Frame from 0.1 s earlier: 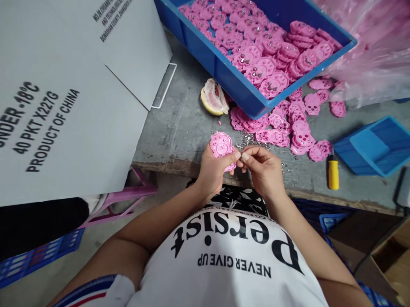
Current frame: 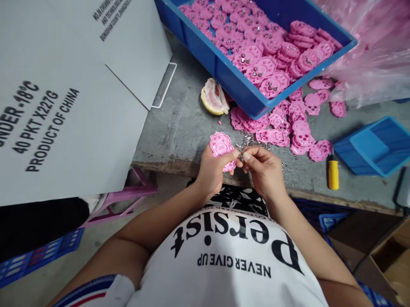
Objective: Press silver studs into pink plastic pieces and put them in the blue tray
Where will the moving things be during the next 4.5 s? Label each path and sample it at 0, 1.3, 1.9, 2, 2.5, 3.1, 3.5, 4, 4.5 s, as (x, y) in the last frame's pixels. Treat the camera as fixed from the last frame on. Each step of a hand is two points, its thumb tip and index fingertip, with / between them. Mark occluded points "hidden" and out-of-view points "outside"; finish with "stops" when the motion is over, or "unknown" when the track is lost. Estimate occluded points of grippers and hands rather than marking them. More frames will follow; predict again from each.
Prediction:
pink plastic skull-shaped piece: (222, 149) (220, 151) (218, 151) (217, 152) (210, 150) (200, 155) (196, 144) (220, 158) (215, 143)
left hand: (243, 151)/(231, 147) (232, 147)/(225, 145) (200, 130)/(225, 141) (199, 131)/(224, 141) (195, 131)/(216, 141) (189, 137)/(208, 150) (186, 131)/(201, 137) (215, 142)/(227, 154) (214, 133)/(216, 137)
right hand: (241, 154)/(244, 159) (245, 152)/(247, 158) (241, 154)/(245, 159) (240, 153)/(244, 159) (240, 158)/(245, 162) (228, 156)/(222, 155) (234, 150)/(223, 148) (265, 158)/(257, 157) (252, 166)/(247, 159)

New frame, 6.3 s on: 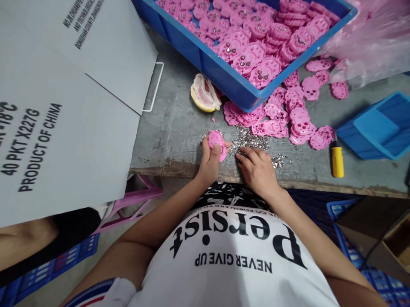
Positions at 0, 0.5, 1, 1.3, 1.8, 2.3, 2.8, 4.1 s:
pink plastic skull-shaped piece: (217, 144) (212, 145) (216, 152) (215, 150) (212, 153) (211, 154) (211, 154) (227, 152)
left hand: (216, 142)/(217, 136) (210, 142)/(213, 138) (210, 147)/(221, 142) (213, 145)/(218, 142) (210, 149)/(215, 144) (212, 152)/(213, 144) (213, 153)/(214, 143) (242, 162)/(231, 145)
right hand: (241, 163)/(235, 155) (247, 155)/(242, 149) (252, 157)/(249, 152) (243, 158)/(240, 155) (253, 152)/(251, 147) (256, 157)/(251, 151) (253, 154)/(250, 156) (240, 161)/(241, 164)

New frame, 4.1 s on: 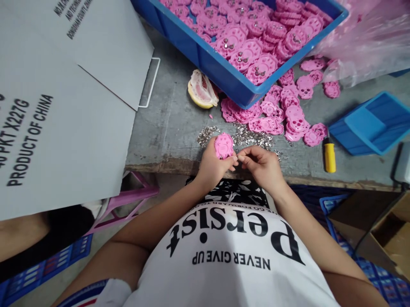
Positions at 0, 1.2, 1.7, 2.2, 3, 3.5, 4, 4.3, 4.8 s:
pink plastic skull-shaped piece: (224, 148) (229, 147) (229, 149) (220, 128) (209, 9) (202, 18) (210, 40) (204, 40) (223, 14)
left hand: (239, 157)/(229, 141) (210, 136)/(229, 127) (214, 135)/(231, 130) (232, 136)/(225, 120) (212, 30)/(212, 13) (203, 30)/(203, 17) outside (209, 42)/(210, 36) outside
right hand: (238, 157)/(238, 159) (236, 154)/(238, 158) (236, 155)/(241, 158) (268, 147)/(270, 150) (274, 161)/(272, 162) unknown

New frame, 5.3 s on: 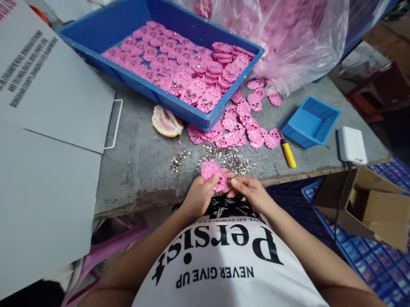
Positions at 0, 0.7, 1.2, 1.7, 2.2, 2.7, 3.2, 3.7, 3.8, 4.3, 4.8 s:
pink plastic skull-shaped piece: (214, 176) (212, 185) (215, 186) (215, 180) (217, 168) (210, 169) (210, 174) (212, 174) (213, 174) (210, 172) (215, 172)
left hand: (222, 172)/(226, 170) (220, 184)/(220, 189) (222, 184)/(222, 191) (222, 179)/(223, 185) (229, 172)/(225, 170) (223, 175)/(215, 168) (206, 161)/(215, 164) (208, 162)/(219, 163) (208, 162)/(218, 163) (220, 173)/(215, 165) (225, 178)/(220, 166)
right hand: (232, 180)/(230, 188) (257, 152)/(256, 152) (260, 151)/(259, 153) (258, 153)/(258, 156) (241, 163)/(242, 167) (220, 173)/(227, 175) (217, 171)/(222, 178) (215, 173)/(222, 181) (216, 173)/(222, 180) (250, 155)/(254, 153) (258, 163)/(257, 162)

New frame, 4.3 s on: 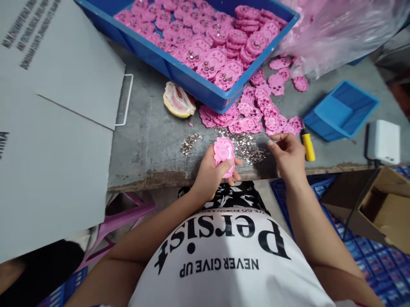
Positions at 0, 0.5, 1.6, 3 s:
left hand: (235, 158)/(229, 149) (240, 163)/(234, 151) (242, 159)/(227, 154) (216, 144)/(229, 132)
right hand: (267, 143)/(271, 141) (272, 153)/(271, 152) (237, 160)/(238, 165) (238, 157)/(241, 166)

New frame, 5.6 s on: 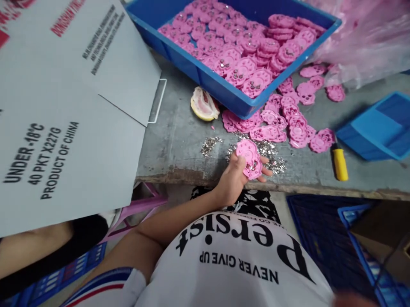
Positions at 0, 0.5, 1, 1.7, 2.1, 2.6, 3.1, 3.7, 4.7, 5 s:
pink plastic skull-shaped piece: (249, 159) (244, 155) (242, 155) (250, 158) (249, 159) (247, 157) (242, 157) stops
left hand: (246, 153)/(260, 153) (240, 147)/(250, 148) (239, 148)/(248, 148) (257, 161)/(254, 155) (256, 163)/(254, 156) (255, 161)/(251, 154) (250, 160)/(247, 153) (254, 161)/(248, 154) (263, 167)/(248, 158) (260, 168)/(245, 156)

